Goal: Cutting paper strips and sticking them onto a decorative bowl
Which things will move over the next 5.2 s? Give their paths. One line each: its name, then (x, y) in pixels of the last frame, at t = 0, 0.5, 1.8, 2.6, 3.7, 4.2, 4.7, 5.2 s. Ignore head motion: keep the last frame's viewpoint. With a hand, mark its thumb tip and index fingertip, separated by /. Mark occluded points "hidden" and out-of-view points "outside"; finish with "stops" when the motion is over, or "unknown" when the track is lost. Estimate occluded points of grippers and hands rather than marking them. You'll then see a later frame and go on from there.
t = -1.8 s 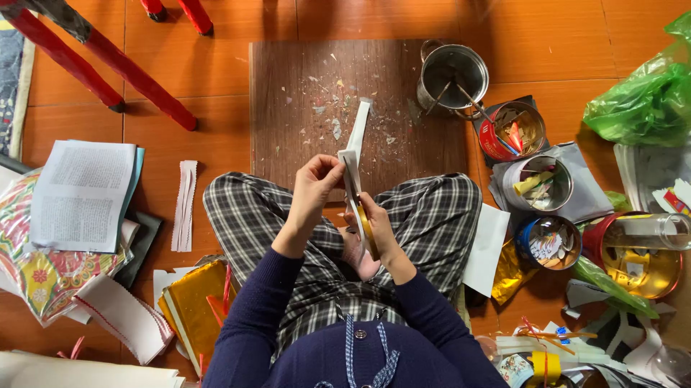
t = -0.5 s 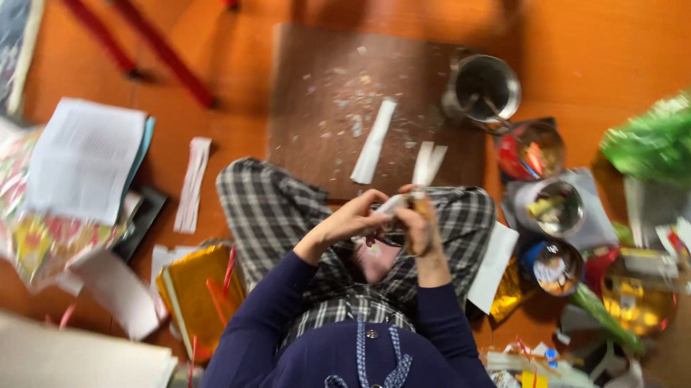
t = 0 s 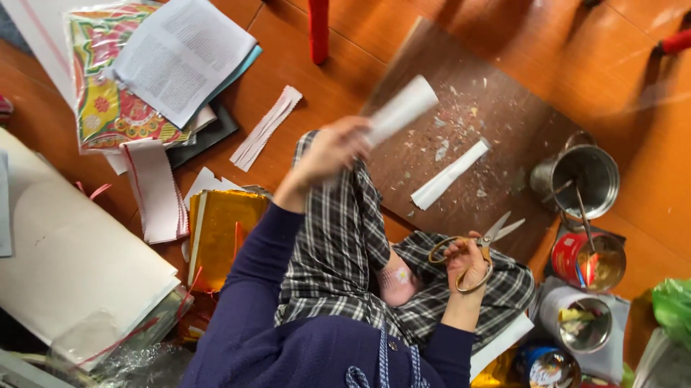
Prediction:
gold-handled scissors: (477, 248) (478, 243) (461, 229) (473, 306) (453, 298) (452, 293) (467, 301) (522, 305)
white paper strip bundle: (395, 113) (288, 140) (269, 136) stops
white paper strip bundle: (450, 175) (450, 175) (443, 182) (457, 224) (438, 265) (401, 240) (413, 249) (454, 265)
left hand: (361, 146)/(371, 126) (289, 148)/(280, 141) (477, 162)/(470, 148) (493, 228)/(495, 197) (483, 283)/(465, 286) (450, 248)/(430, 254) (457, 262)/(441, 270) (432, 279)/(423, 276)
right hand: (473, 239)/(473, 231) (477, 235)/(472, 230) (457, 217)/(456, 216) (475, 324)/(453, 276) (466, 313)/(434, 269) (486, 308)/(432, 268) (480, 312)/(446, 279) (489, 287)/(524, 283)

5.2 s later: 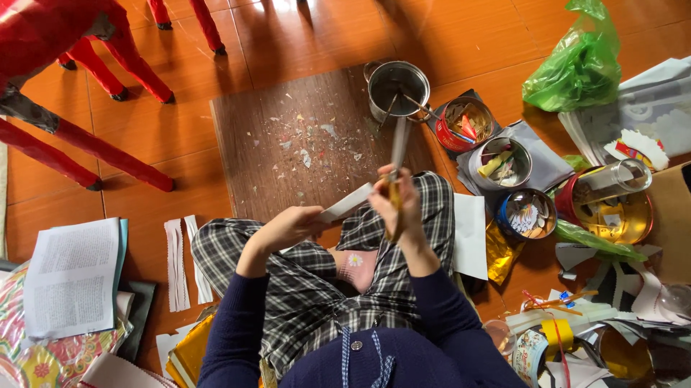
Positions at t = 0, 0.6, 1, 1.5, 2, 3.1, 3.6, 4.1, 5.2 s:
gold-handled scissors: (394, 185) (353, 213) (342, 216) (340, 222) (339, 228) (344, 230) (345, 227) (348, 223) (365, 196)
white paper strip bundle: (343, 206) (298, 145) (291, 129) (289, 140) (288, 153) (306, 181) (313, 178) (327, 190) (338, 183)
left hand: (328, 228)/(324, 232) (296, 147)/(305, 143) (304, 145)/(314, 140) (287, 143)/(301, 141) (279, 144)/(294, 142) (288, 154)/(305, 155) (300, 150)/(301, 157) (319, 162)/(318, 168) (337, 190)/(341, 192)
right hand: (367, 196)/(380, 172) (345, 221)/(337, 206) (327, 228)/(327, 211) (324, 230)/(329, 221) (319, 233)/(325, 223) (324, 235)/(328, 229) (331, 236)/(331, 229) (334, 224)/(334, 222) (354, 194)/(345, 193)

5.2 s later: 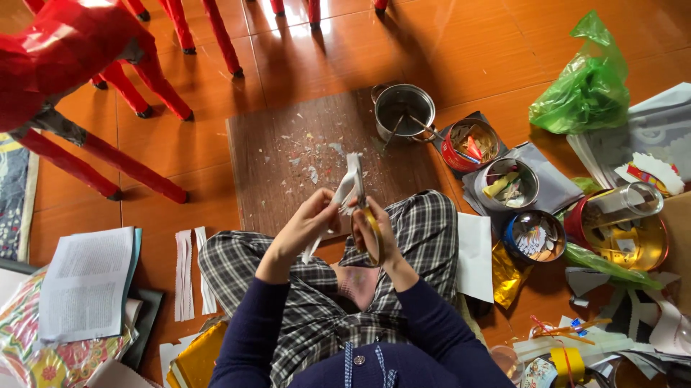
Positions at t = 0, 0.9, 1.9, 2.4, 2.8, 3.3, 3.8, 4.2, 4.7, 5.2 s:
gold-handled scissors: (366, 212) (345, 235) (337, 234) (338, 244) (337, 243) (341, 244) (335, 243) (336, 253) (335, 246) (345, 235)
white paper strip bundle: (339, 199) (299, 168) (292, 159) (274, 171) (288, 191) (302, 204) (305, 218) (310, 230) (303, 245) (132, 307)
left hand: (337, 207)/(341, 208) (284, 158)/(301, 158) (278, 165)/(299, 169) (260, 159)/(277, 161) (267, 163)/(284, 170) (280, 174)/(279, 174) (285, 186)/(283, 188) (285, 201)/(284, 200) (283, 220)/(282, 218) (93, 318)/(102, 312)
right hand: (355, 210)/(347, 210) (329, 248)/(323, 225) (318, 245)/(322, 233) (315, 253)/(323, 239) (314, 249)/(320, 236) (315, 244)/(323, 238) (306, 249)/(313, 236) (299, 254)/(308, 240) (298, 252)/(309, 247) (314, 242)/(314, 236)

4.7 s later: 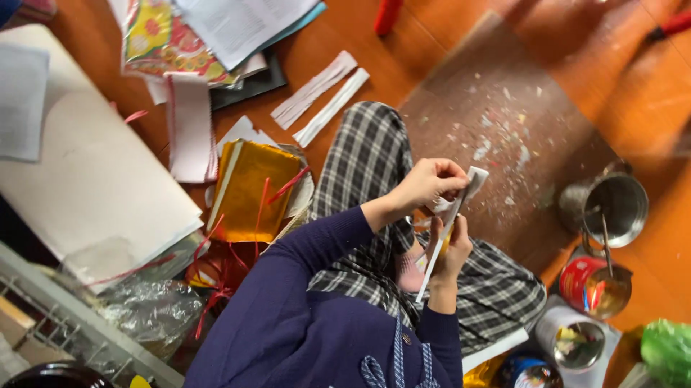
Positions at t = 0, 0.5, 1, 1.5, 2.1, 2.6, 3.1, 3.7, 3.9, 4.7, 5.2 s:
gold-handled scissors: (445, 232) (456, 232) (452, 232) (478, 217) (504, 219) stops
white paper strip bundle: (451, 219) (305, 97) (337, 102) (353, 116) (366, 110) stops
folded white paper sheet: (494, 350) (494, 350) (494, 350) (494, 350) (494, 350) (494, 350) (506, 358) (554, 386) outside (475, 214) (513, 188)
left hand: (466, 184)/(465, 180) (278, 70)/(284, 72) (360, 96)/(356, 93) (386, 100)/(383, 99) (414, 148)/(392, 143) (413, 148)/(393, 138) (413, 144)/(394, 137) (419, 153)/(400, 143) (459, 203)/(450, 202) (471, 143)/(469, 144) (482, 188)/(480, 179)
right hand: (436, 215)/(443, 219) (450, 220)/(447, 210) (449, 217)/(441, 213) (484, 216)/(501, 217) (525, 248)/(535, 254) (485, 354)/(498, 369) (487, 353)/(494, 369) (517, 375)/(521, 380) (591, 379)/(594, 383) (471, 236)/(468, 245) (492, 217)/(483, 226)

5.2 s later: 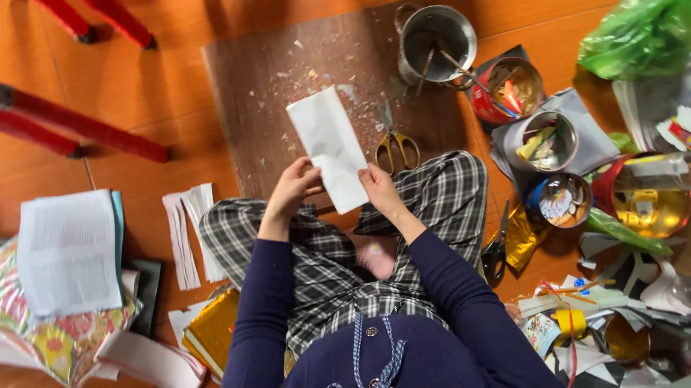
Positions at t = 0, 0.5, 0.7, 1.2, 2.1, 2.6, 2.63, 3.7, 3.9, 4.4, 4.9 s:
gold-handled scissors: (393, 140) (393, 140) (393, 140) (389, 136) (351, 167) (348, 171) (348, 171) (338, 182) stops
folded white paper sheet: (330, 149) (322, 138) (324, 128) (295, 124) (289, 112) (289, 111) (289, 111) (310, 111) (311, 112) (312, 114) (314, 117)
left hand: (323, 166)/(320, 158) (318, 161)/(324, 154) (334, 175)/(329, 167) (310, 158)/(300, 155) (301, 149)/(296, 144) (303, 146)/(297, 142) (303, 146)/(296, 142) (321, 152)/(315, 151) (322, 153)/(316, 152) (323, 157)/(317, 154) (319, 146)/(313, 149)
right hand: (359, 168)/(361, 181) (340, 171)/(341, 169) (347, 161)/(351, 165) (381, 156)/(394, 128) (335, 167)/(346, 166) (331, 174)/(349, 165) (331, 175)/(349, 164) (327, 178)/(330, 183) (325, 173)/(328, 181) (328, 170)/(325, 182) (323, 180)/(327, 188)

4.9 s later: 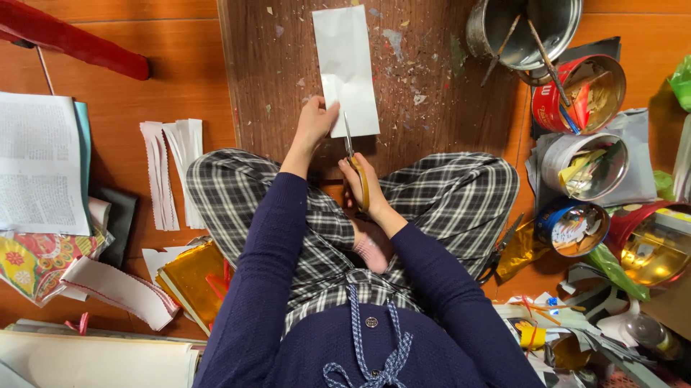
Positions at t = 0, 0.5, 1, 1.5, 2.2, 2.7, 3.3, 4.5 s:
gold-handled scissors: (352, 160) (353, 158) (359, 153) (353, 173) (354, 162) (358, 147) (365, 130) (408, 137)
folded white paper sheet: (345, 71) (353, 83) (362, 95) (347, 117) (350, 126) (353, 131) (363, 138) (359, 154)
left hand: (341, 106)/(333, 106) (335, 97)/(332, 112) (344, 107)/(338, 123) (324, 77)/(321, 92) (330, 87)/(326, 103) (338, 93)/(333, 109) (349, 102)/(345, 121) (353, 153)/(332, 134)
right hand: (340, 160)/(342, 168) (348, 150)/(341, 161) (356, 141)/(345, 155) (346, 170)/(343, 184) (349, 156)/(339, 163) (354, 138)/(347, 157) (358, 121)/(351, 140) (404, 148)/(423, 132)

